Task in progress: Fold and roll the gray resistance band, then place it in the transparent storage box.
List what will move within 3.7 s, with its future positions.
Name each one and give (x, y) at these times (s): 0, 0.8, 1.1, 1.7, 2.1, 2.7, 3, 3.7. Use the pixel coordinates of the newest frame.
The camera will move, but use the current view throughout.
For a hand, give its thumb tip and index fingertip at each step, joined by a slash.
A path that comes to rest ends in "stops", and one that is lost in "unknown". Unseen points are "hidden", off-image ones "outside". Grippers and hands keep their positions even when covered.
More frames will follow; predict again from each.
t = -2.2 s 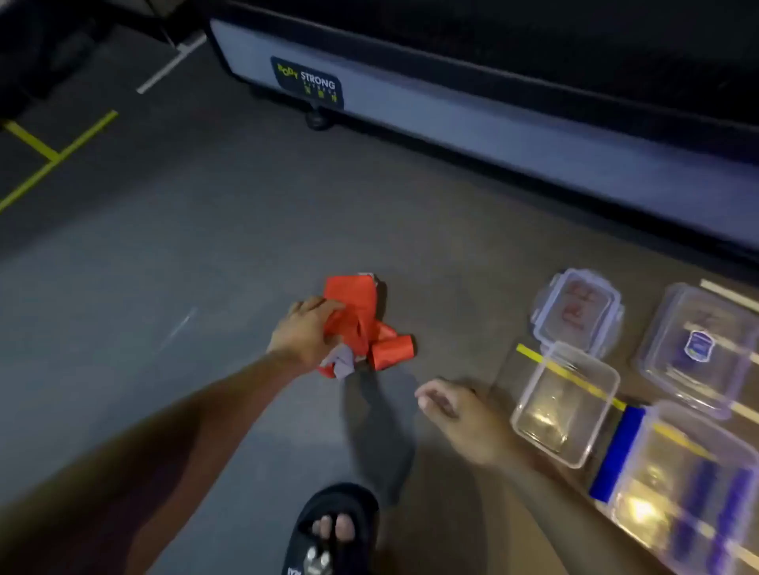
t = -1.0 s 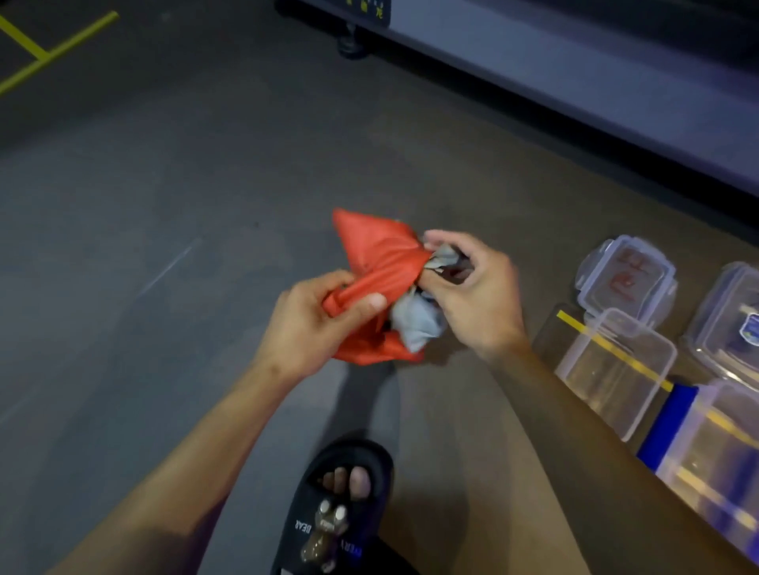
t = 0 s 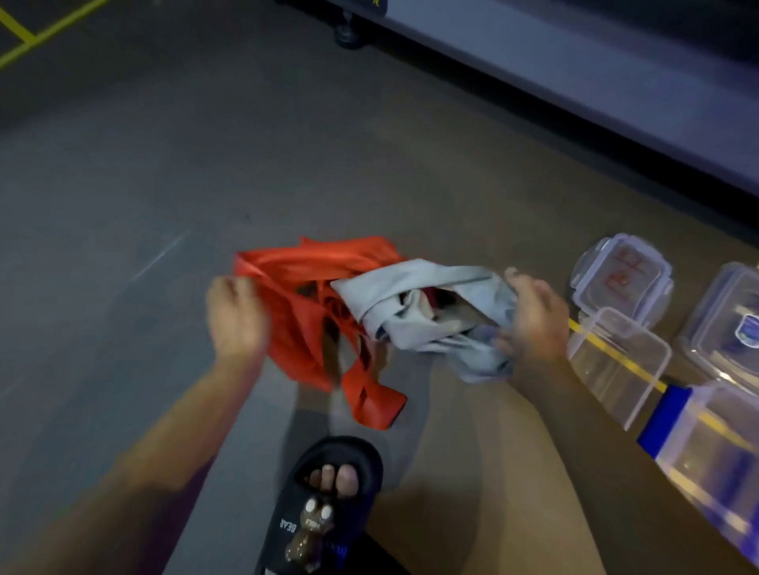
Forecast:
red resistance band: (306, 314) (312, 307) (232, 277) (258, 282) stops
gray resistance band: (433, 311) (451, 291) (473, 293) (434, 306) (400, 302) (443, 288) (431, 295) (389, 283)
left hand: (237, 280)/(250, 294) (313, 330)/(308, 308) (222, 278)/(215, 254) (400, 287)/(398, 290) (317, 206)/(301, 177) (344, 318)/(343, 295) (407, 320)/(394, 249) (339, 226)/(398, 232)
right hand: (510, 273)/(508, 294) (507, 269)/(489, 263) (520, 263)/(494, 255) (481, 243)/(444, 248) (468, 311)/(471, 312) (523, 244)/(495, 241) (461, 237)/(454, 249) (442, 371)/(451, 343)

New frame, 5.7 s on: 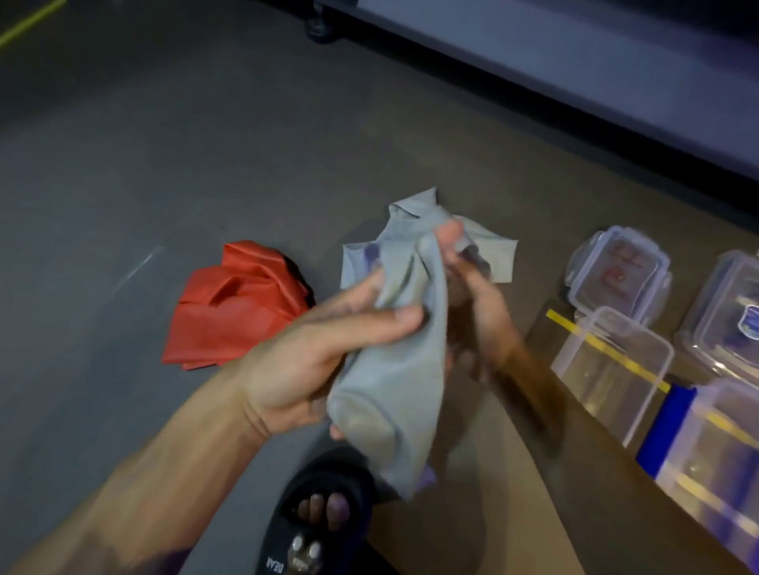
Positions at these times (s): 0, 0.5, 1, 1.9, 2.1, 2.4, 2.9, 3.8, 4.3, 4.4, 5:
gray resistance band: (401, 338) (398, 220) hidden hidden hidden hidden hidden hidden hidden hidden hidden
left hand: (428, 323)/(450, 243) (304, 14)/outside unknown
right hand: (433, 265)/(403, 273) (482, 316)/(449, 383) unknown

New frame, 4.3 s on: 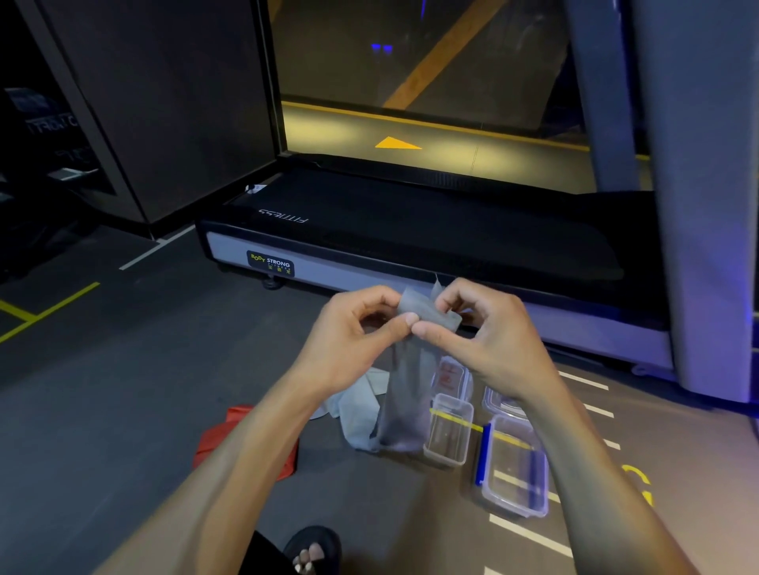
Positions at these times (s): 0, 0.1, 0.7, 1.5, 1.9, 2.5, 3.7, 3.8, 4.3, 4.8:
gray resistance band: (406, 385) (403, 385) (403, 373) (418, 362) (416, 357) (426, 362) (432, 364) (432, 364) (410, 353) (417, 352)
left hand: (413, 318)/(415, 320) (414, 319)/(416, 317) (415, 322)/(417, 320) (430, 316)/(424, 299) (424, 293)/(420, 293) (423, 300)/(421, 283) (424, 299)/(427, 292) (422, 298)/(427, 293) (407, 283)/(414, 283) (420, 283)/(427, 286)
right hand: (415, 325)/(440, 323) (423, 324)/(441, 325) (437, 320)/(459, 321) (452, 299)/(471, 307) (453, 297)/(471, 304) (452, 295)/(474, 308) (450, 293)/(473, 309) (449, 295)/(471, 309) (455, 293)/(460, 283) (497, 266)/(477, 280)

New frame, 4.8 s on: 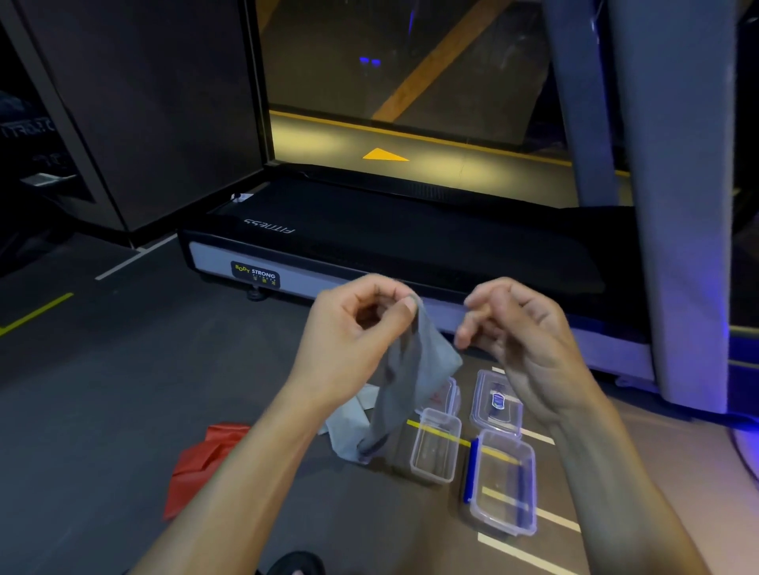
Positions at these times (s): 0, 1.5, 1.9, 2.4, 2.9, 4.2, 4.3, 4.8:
gray resistance band: (406, 377) (424, 384) (423, 390) (434, 392) (428, 401) (422, 396) stops
left hand: (408, 304)/(416, 308) (435, 316)/(444, 313) (439, 325)/(444, 322) (436, 311)/(440, 331) (431, 301)/(439, 324) (428, 322)/(437, 322) (428, 321)/(437, 325) (428, 327)/(434, 324)
right hand: (487, 291)/(466, 303) (446, 311)/(451, 309) (448, 313)/(450, 306) (448, 313)/(451, 312) (444, 316)/(447, 314) (442, 323)/(444, 319) stops

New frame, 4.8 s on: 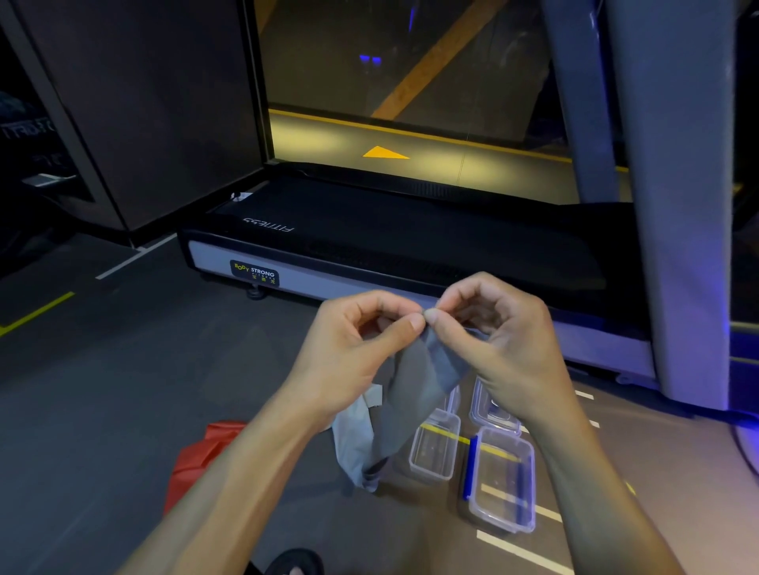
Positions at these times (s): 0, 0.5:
left hand: (418, 323)/(424, 319) (401, 308)/(404, 307)
right hand: (428, 319)/(437, 312) (441, 326)/(442, 333)

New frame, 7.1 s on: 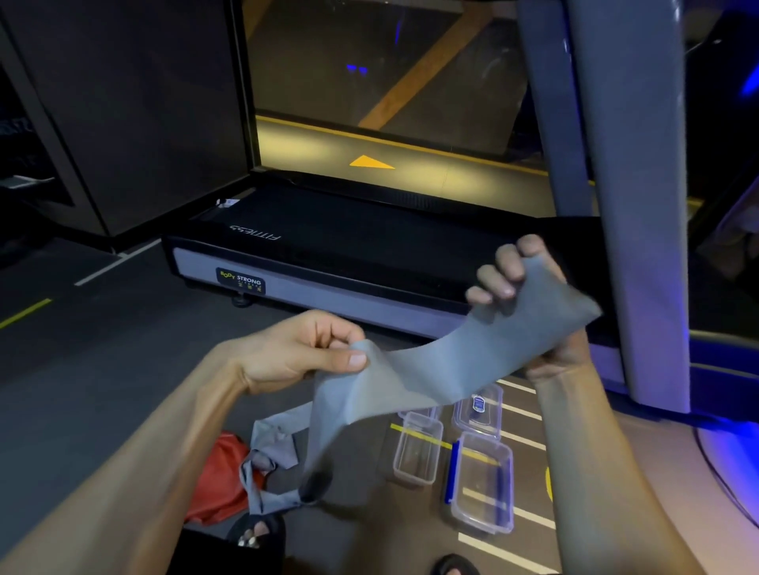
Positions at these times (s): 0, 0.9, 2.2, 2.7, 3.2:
gray resistance band: (379, 385) (339, 413) (333, 399) (330, 404) (351, 391)
left hand: (360, 364)/(359, 374) (367, 362)/(357, 372) (361, 351)/(346, 365) (356, 360)/(352, 371) (358, 364)/(359, 365)
right hand: (486, 273)/(501, 272) (370, 344)/(368, 344) (416, 317)/(411, 321) (365, 347)/(364, 351) (433, 294)/(435, 296)

